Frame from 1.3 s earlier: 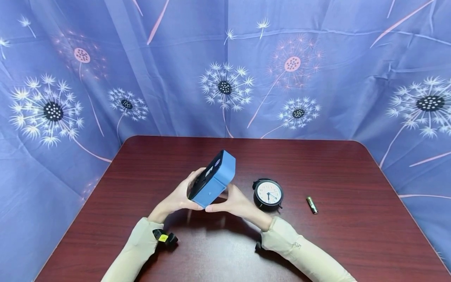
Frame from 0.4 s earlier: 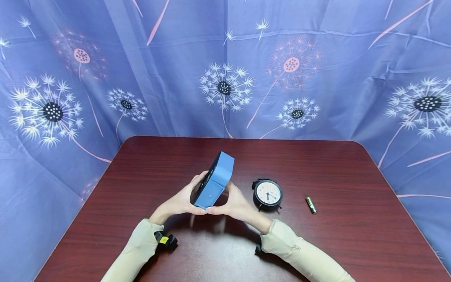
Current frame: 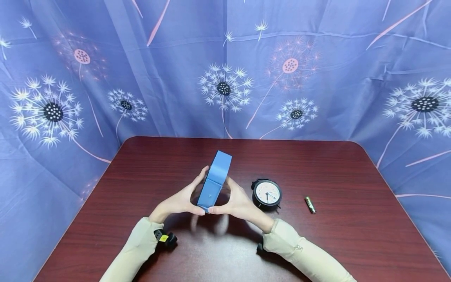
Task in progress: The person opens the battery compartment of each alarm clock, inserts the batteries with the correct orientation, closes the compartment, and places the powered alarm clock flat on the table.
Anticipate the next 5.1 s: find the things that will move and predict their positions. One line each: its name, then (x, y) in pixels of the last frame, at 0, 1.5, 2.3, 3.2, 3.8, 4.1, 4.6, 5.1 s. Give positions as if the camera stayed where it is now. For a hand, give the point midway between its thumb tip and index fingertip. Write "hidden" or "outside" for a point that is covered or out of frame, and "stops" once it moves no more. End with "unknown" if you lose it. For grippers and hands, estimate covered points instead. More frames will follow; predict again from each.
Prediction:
blue rectangular alarm clock: (215, 182) (209, 188) (205, 187) (205, 185) (206, 184) (207, 186) (208, 188) (209, 189)
left hand: (209, 187) (208, 169) (206, 172) (202, 168) (201, 167) (202, 168) (201, 172) (199, 176)
right hand: (214, 191) (218, 196) (214, 194) (215, 197) (218, 197) (219, 199) (222, 199) (223, 198)

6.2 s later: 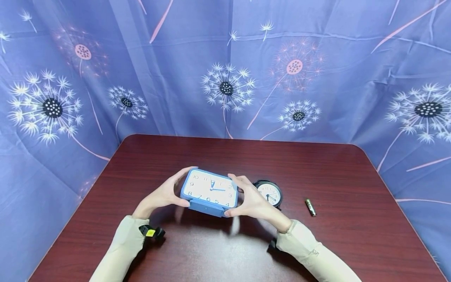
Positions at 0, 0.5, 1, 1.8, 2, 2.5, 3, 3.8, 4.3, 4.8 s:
blue rectangular alarm clock: (209, 192) (211, 194) (210, 196) (209, 200) (209, 201) (209, 203) stops
left hand: (197, 185) (198, 190) (199, 195) (197, 199) (197, 200) (198, 202) (199, 203) stops
right hand: (229, 193) (230, 193) (230, 196) (228, 200) (227, 202) (227, 204) stops

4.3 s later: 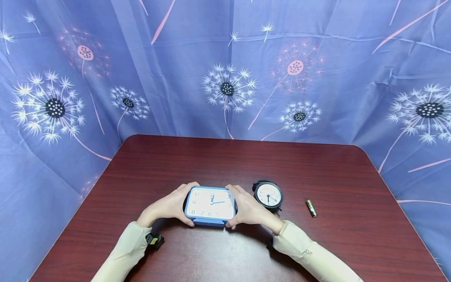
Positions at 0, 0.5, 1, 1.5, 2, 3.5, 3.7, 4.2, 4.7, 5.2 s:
left hand: (200, 206) (200, 206) (202, 204) (215, 194) (227, 193) (257, 193) (260, 194) (265, 197) stops
right hand: (228, 206) (228, 206) (229, 204) (237, 195) (252, 194) (270, 195) stops

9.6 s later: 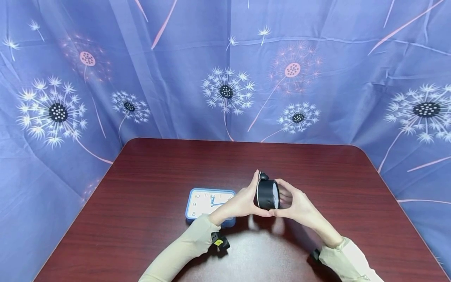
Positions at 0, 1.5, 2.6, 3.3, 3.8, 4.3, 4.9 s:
left hand: (267, 191) (271, 195) (273, 197) (272, 198) (273, 199) (275, 201) (271, 205)

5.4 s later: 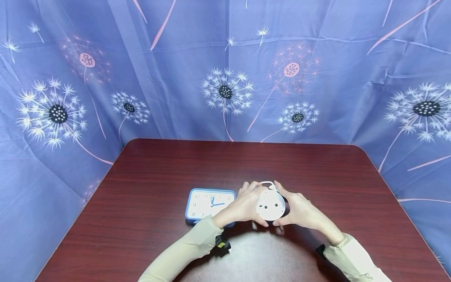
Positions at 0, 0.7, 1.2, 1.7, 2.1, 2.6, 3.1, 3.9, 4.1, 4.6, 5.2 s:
right hand: (277, 202) (277, 204) (277, 205) (277, 206) (277, 206) (279, 194) (274, 210) (276, 217) stops

